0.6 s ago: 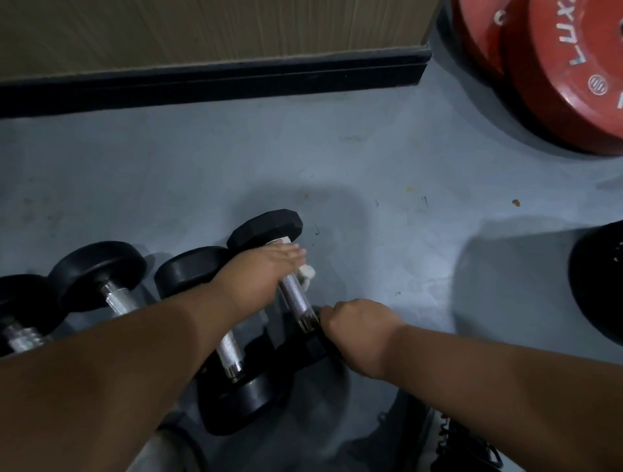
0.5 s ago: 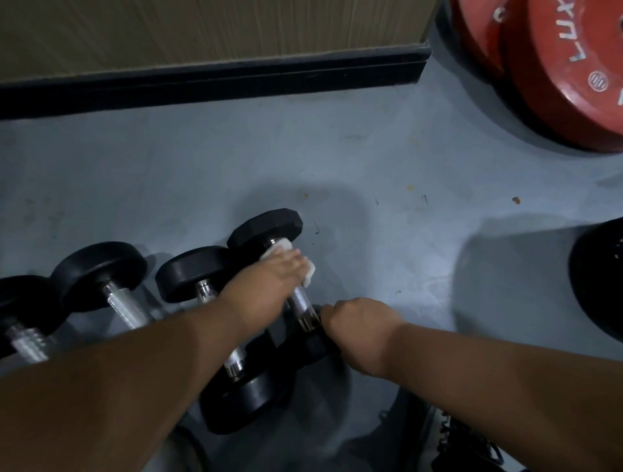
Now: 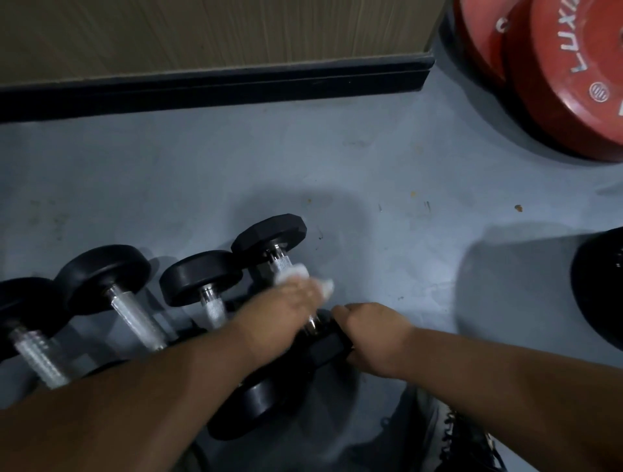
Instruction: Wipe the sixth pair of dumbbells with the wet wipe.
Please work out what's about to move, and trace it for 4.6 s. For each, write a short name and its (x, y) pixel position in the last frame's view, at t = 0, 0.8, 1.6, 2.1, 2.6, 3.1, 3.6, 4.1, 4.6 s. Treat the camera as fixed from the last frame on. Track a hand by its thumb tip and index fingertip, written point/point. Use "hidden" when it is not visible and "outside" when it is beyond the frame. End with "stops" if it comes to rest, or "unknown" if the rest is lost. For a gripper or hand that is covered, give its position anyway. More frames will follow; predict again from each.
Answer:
white wet wipe: (303, 281) (302, 270) (305, 277) (301, 271) (300, 265) (306, 263) (304, 291) (304, 287) (315, 285)
left hand: (295, 311)/(321, 294) (271, 288)/(300, 275) (276, 299)/(306, 277) (275, 284)/(298, 276) (281, 288)/(305, 276) (276, 301)/(312, 279) (303, 323)/(320, 315) (302, 321)/(316, 315) (290, 294)/(305, 286)
right hand: (349, 348)/(337, 319) (340, 351)/(322, 322) (347, 352)/(333, 329) (350, 344)/(340, 325) (349, 334)/(338, 324) (346, 340)/(335, 328) (348, 335)/(338, 323) (346, 335)/(334, 322) (342, 348)/(333, 333)

